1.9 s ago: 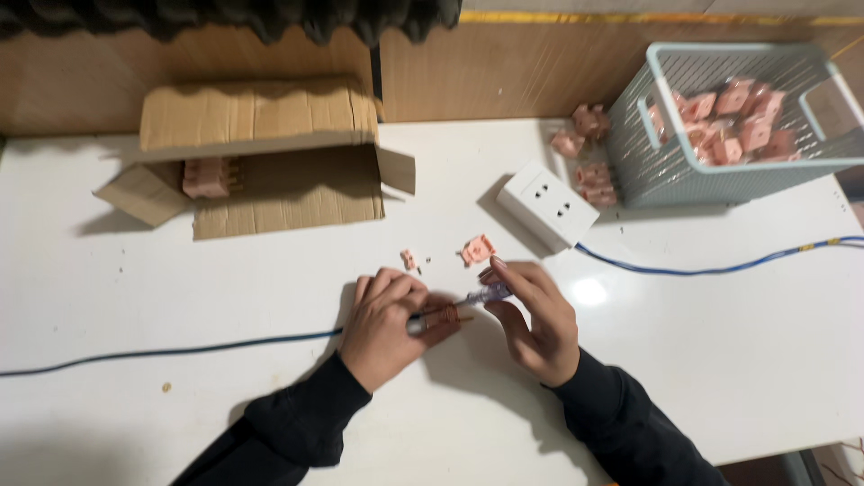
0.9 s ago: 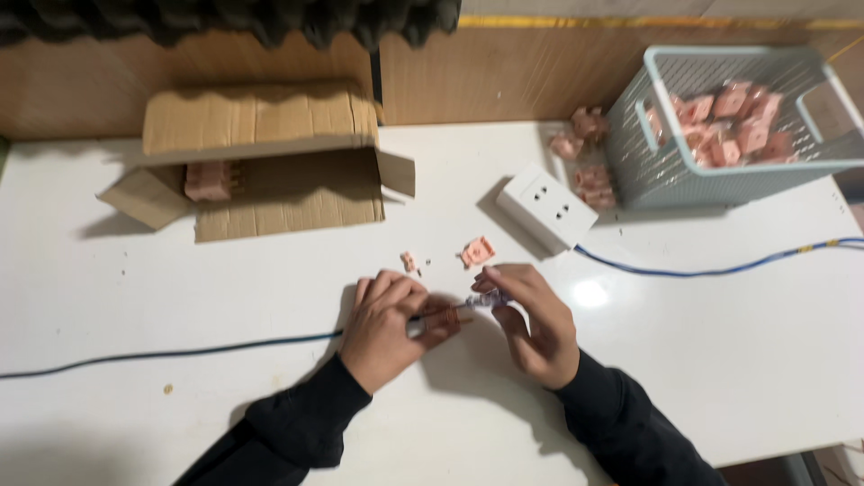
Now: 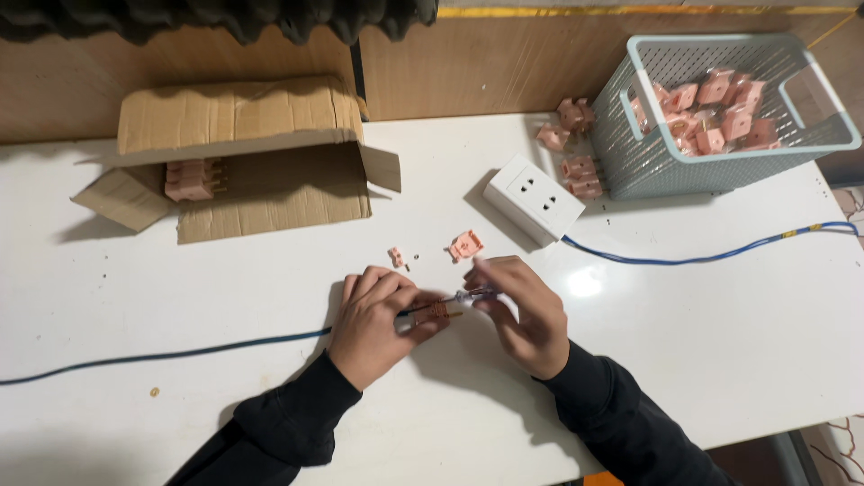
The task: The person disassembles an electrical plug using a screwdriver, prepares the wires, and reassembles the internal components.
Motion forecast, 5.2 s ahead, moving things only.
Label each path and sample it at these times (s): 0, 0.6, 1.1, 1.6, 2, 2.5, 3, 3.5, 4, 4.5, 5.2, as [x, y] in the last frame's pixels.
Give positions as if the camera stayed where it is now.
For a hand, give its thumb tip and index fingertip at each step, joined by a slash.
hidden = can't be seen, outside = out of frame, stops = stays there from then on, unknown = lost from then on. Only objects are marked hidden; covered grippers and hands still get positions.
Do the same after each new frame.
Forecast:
left hand: [445, 327]/[429, 305] [445, 325]/[426, 308] [448, 330]/[425, 308] [448, 326]/[429, 305] [449, 329]/[424, 303] [448, 328]/[430, 310] [441, 322]/[430, 310] [441, 328]/[431, 316] [442, 327]/[431, 316] [441, 323]/[437, 317] [443, 326]/[438, 321]
right hand: [481, 300]/[479, 258] [483, 301]/[474, 258] [478, 295]/[476, 247] [481, 295]/[478, 252] [487, 285]/[493, 235] [478, 301]/[484, 268] [472, 303]/[475, 272] [467, 313]/[467, 270] [475, 311]/[469, 274] [479, 306]/[469, 283] [488, 309]/[469, 279]

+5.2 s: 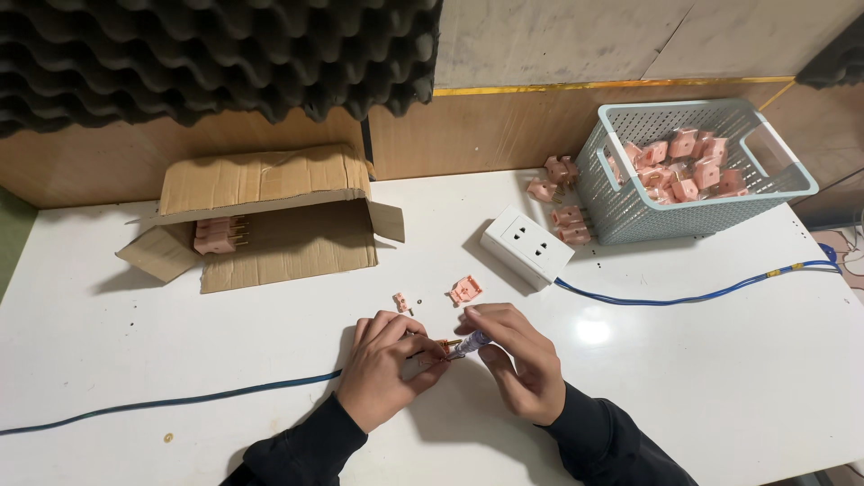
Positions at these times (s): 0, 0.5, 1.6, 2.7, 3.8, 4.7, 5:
clear-handled screwdriver: [467, 344] [466, 349] [464, 347] [464, 349] [468, 346] [505, 306] [469, 317]
left hand: [447, 364]/[443, 359] [446, 363]/[440, 359] [445, 364]/[441, 357] [444, 363]/[444, 354] [446, 369]/[436, 357] [441, 369]/[430, 332] [421, 349]/[422, 328]
right hand: [487, 343]/[468, 314] [469, 353]/[466, 325] [480, 348]/[466, 316] [470, 352]/[460, 321] [471, 354]/[465, 313] [488, 324]/[455, 321] [440, 373]/[443, 334]

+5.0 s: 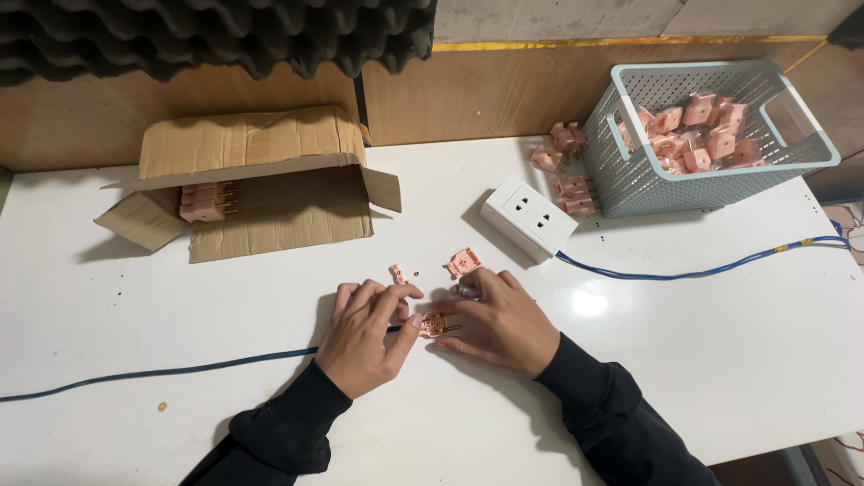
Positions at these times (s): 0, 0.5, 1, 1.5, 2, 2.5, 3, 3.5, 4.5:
dark blue cable with stripped ends: [198, 367] [197, 369] [192, 374] [174, 389] [170, 387] [179, 390] [259, 364] [190, 380] [171, 394]
left hand: [417, 321]/[419, 300] [416, 320]/[423, 311] [413, 318]/[420, 312] [410, 324]/[419, 316] [411, 318]/[415, 313] [425, 332]/[418, 316] [435, 337]/[422, 318] [426, 331]/[415, 320] [433, 336]/[420, 290]

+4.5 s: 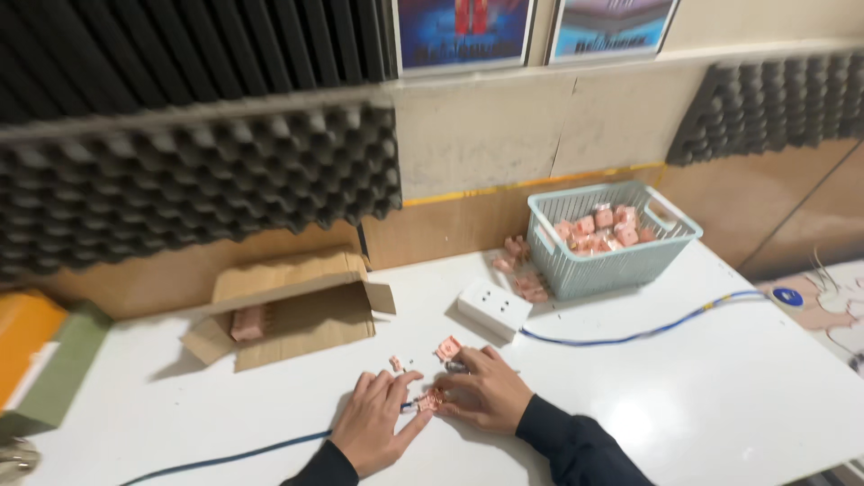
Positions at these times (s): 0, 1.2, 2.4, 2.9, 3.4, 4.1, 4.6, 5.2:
clear-handled screwdriver: [455, 367] [459, 377] [466, 373] [466, 379] [467, 375] [469, 374] [471, 373] [486, 361]
dark blue cable with stripped ends: [232, 456] hidden [275, 455] [231, 459] [247, 458] [239, 456] [211, 448] [264, 437]
left hand: [429, 413]/[419, 380] [421, 399]/[410, 411] [411, 401]/[406, 404] [413, 398]/[406, 402] [410, 395]/[404, 399] [401, 386]/[397, 393] [376, 342]/[376, 343] [449, 404]/[442, 378]
right hand: [439, 409]/[436, 387] [434, 408]/[435, 388] [443, 394]/[437, 386] [442, 403]/[438, 393] [444, 402]/[442, 390] [445, 397]/[445, 392] [448, 399]/[449, 396] [462, 380]/[463, 372]

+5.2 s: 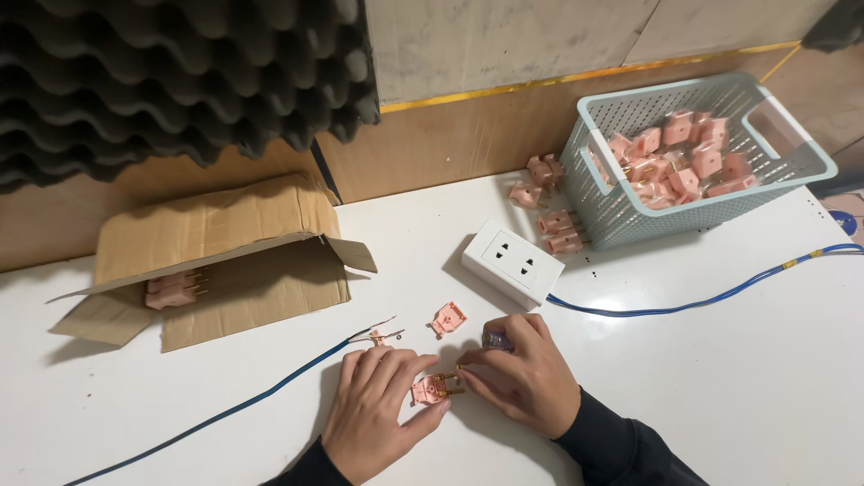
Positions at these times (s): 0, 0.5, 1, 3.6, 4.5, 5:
clear-handled screwdriver: [497, 342] [492, 358] [495, 372] hidden [496, 407] hidden
left hand: [446, 399]/[434, 361] [428, 385]/[437, 374] [436, 402]/[439, 394] [438, 374]/[440, 376] [438, 397]/[432, 385] [439, 396]/[428, 391]
right hand: [463, 371]/[464, 358] [455, 383]/[448, 371] [453, 390]/[458, 382] [453, 382]/[464, 390] [474, 390]/[453, 385] [466, 393]/[446, 388]

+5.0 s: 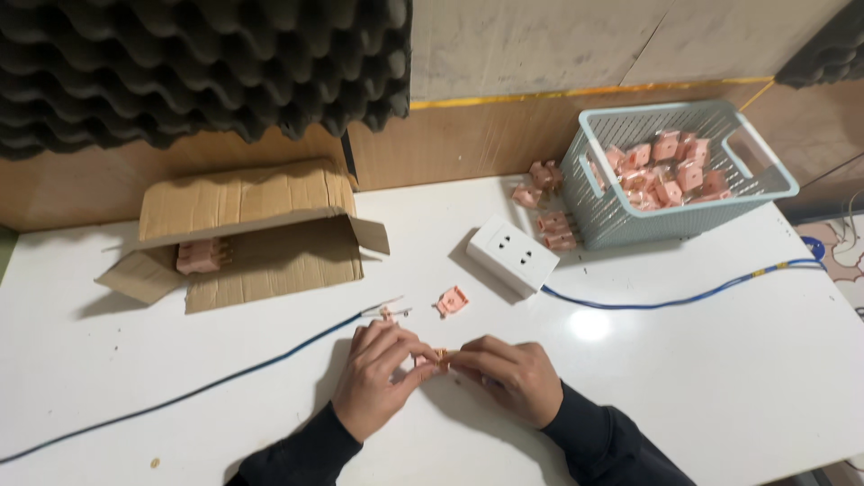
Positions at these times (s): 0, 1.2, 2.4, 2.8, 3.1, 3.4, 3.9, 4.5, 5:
clear-handled screwdriver: hidden [509, 360] [514, 365] [511, 366] [508, 366] [511, 363] [515, 326] [487, 309] [480, 308]
left hand: [441, 365]/[431, 361] [441, 372]/[437, 363] [437, 372]/[436, 371] [433, 371]/[431, 371] [432, 372]/[431, 370] [433, 382]/[425, 375] [436, 387]/[421, 381] [429, 382]/[422, 384] [425, 385]/[422, 379]
right hand: [465, 365]/[448, 358] [457, 368]/[444, 362] [462, 376]/[454, 364] [460, 374]/[447, 367] [462, 371]/[450, 361] [493, 351]/[471, 336] [511, 331]/[504, 323] [485, 331]/[472, 320] [485, 342]/[472, 336]

